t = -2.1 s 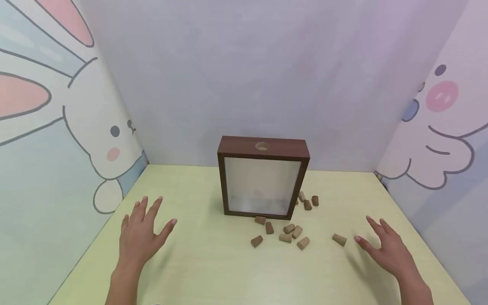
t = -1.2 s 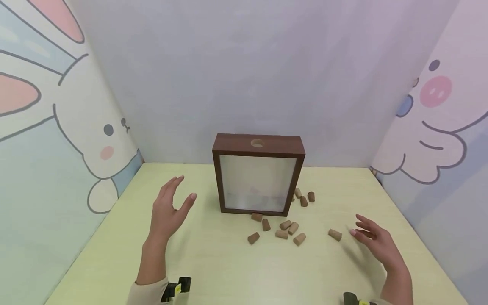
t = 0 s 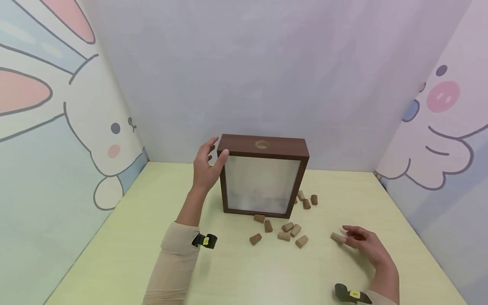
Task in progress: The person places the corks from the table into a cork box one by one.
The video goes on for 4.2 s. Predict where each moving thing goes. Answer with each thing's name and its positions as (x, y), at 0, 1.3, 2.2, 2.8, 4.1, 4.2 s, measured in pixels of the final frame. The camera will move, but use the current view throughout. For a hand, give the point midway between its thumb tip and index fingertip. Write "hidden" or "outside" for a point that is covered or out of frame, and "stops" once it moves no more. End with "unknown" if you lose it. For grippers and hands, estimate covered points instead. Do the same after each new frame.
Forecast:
light tan cork: (338, 238) (338, 233) (330, 207) (326, 193) (326, 145) (323, 142)
right hand: (347, 236) (343, 235) (337, 208) (335, 194) (336, 144) (333, 140)

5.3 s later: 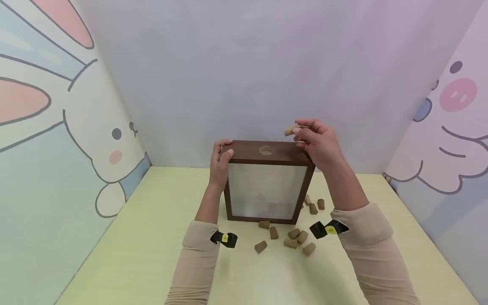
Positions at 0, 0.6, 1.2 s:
light tan cork: (291, 130) (271, 140) (268, 148)
right hand: (297, 126) (273, 135) (270, 143)

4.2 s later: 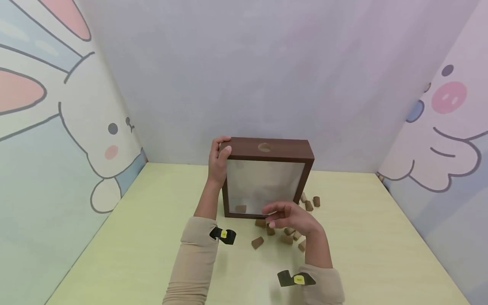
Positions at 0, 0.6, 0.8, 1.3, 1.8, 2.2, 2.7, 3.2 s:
right hand: (268, 221) (261, 237) (263, 241) (260, 243) (255, 244) (255, 246) (253, 249) (263, 244)

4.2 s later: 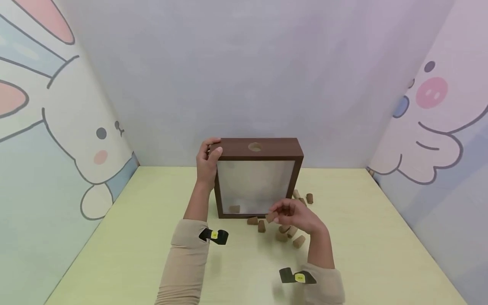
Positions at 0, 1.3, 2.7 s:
brown cork: (271, 217) (282, 176) (262, 137)
right hand: (275, 220) (286, 169) (268, 134)

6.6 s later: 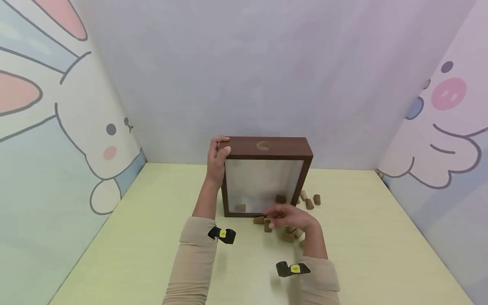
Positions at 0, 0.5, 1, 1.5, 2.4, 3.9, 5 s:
brown cork: (268, 226) (270, 226) (269, 226) (271, 225) (268, 200) (290, 154) (270, 132)
right hand: (268, 222) (272, 227) (270, 231) (272, 229) (268, 207) (287, 156) (266, 134)

